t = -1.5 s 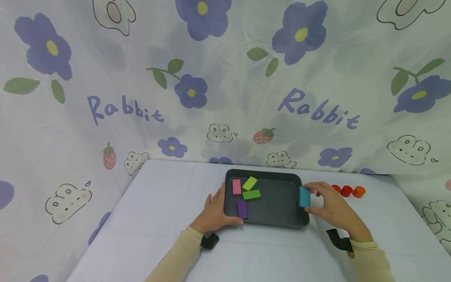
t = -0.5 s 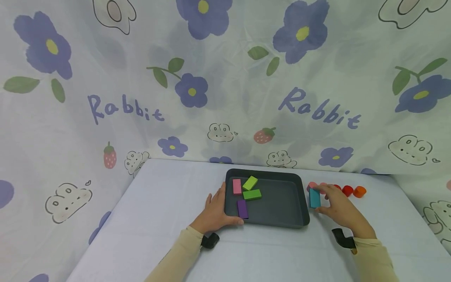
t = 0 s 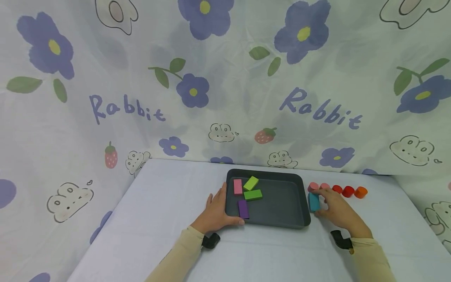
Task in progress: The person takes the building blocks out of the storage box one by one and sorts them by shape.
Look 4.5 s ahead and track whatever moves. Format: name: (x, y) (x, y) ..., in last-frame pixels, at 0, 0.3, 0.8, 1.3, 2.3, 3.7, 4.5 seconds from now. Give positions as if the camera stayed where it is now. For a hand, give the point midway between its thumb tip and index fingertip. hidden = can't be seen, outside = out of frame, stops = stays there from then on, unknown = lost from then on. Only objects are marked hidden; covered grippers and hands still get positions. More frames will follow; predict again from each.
right hand: (308, 205) (309, 206) (309, 207) (306, 199) (279, 201) (242, 207) (237, 208)

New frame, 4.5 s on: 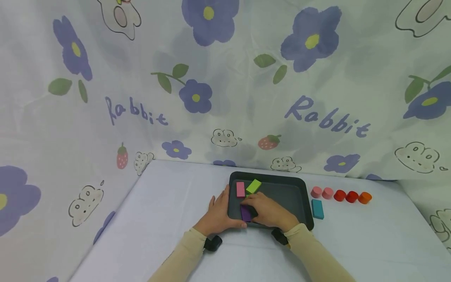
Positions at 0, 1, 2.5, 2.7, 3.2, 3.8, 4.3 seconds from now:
purple rectangular block: (246, 213) (246, 218) (278, 210) (282, 211) (293, 212) (309, 211) (321, 211)
right hand: (239, 215) (238, 218) (271, 213) (276, 213) (288, 214) (304, 213) (314, 213)

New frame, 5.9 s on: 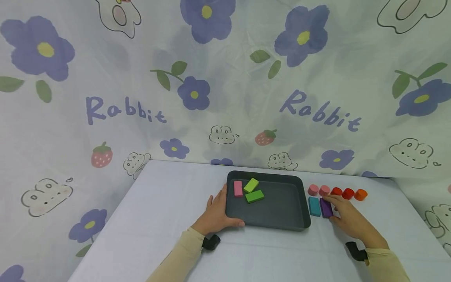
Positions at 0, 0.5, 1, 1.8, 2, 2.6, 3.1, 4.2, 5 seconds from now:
right hand: (321, 210) (321, 211) (317, 209) (299, 203) (293, 202) (279, 190) (269, 182) (249, 188) (247, 193)

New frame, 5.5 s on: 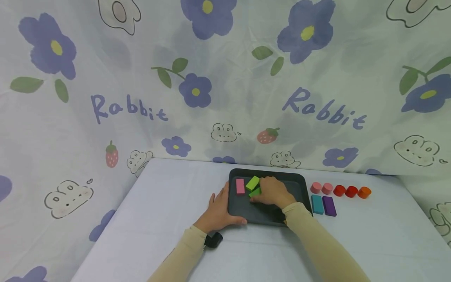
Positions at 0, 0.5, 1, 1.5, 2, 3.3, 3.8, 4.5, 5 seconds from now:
green rectangular block: (255, 193) (259, 194) (263, 192) (267, 191) (273, 190) (300, 193) (314, 197) (329, 200) (338, 203)
right hand: (249, 195) (253, 198) (256, 193) (259, 193) (266, 192) (294, 195) (309, 198) (324, 203) (332, 206)

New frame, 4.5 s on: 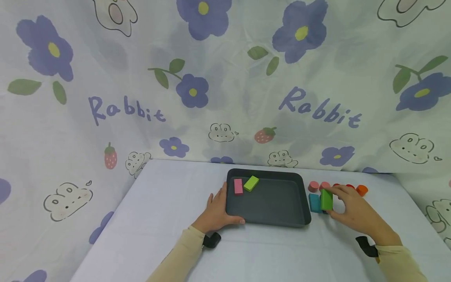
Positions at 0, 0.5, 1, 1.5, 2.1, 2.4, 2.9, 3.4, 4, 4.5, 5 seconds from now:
green rectangular block: (326, 200) (335, 203) (339, 204) stops
right hand: (322, 203) (329, 206) (334, 208) (334, 209) (333, 209) (325, 203) (309, 195) (293, 187) (277, 179) (266, 174) (256, 175)

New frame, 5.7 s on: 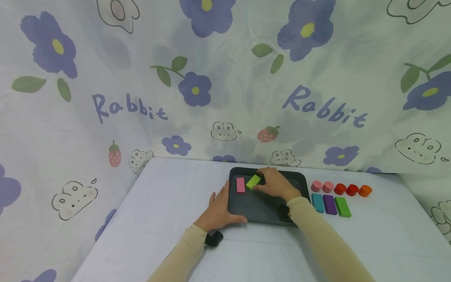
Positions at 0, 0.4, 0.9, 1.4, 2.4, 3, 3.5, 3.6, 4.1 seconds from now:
lime rectangular block: (253, 182) (253, 182) (252, 182) (255, 183) (265, 181) (274, 182) (286, 185) (289, 186) (303, 189)
right hand: (248, 181) (245, 184) (245, 184) (248, 185) (258, 182) (268, 183) (280, 186) (283, 187) (298, 190)

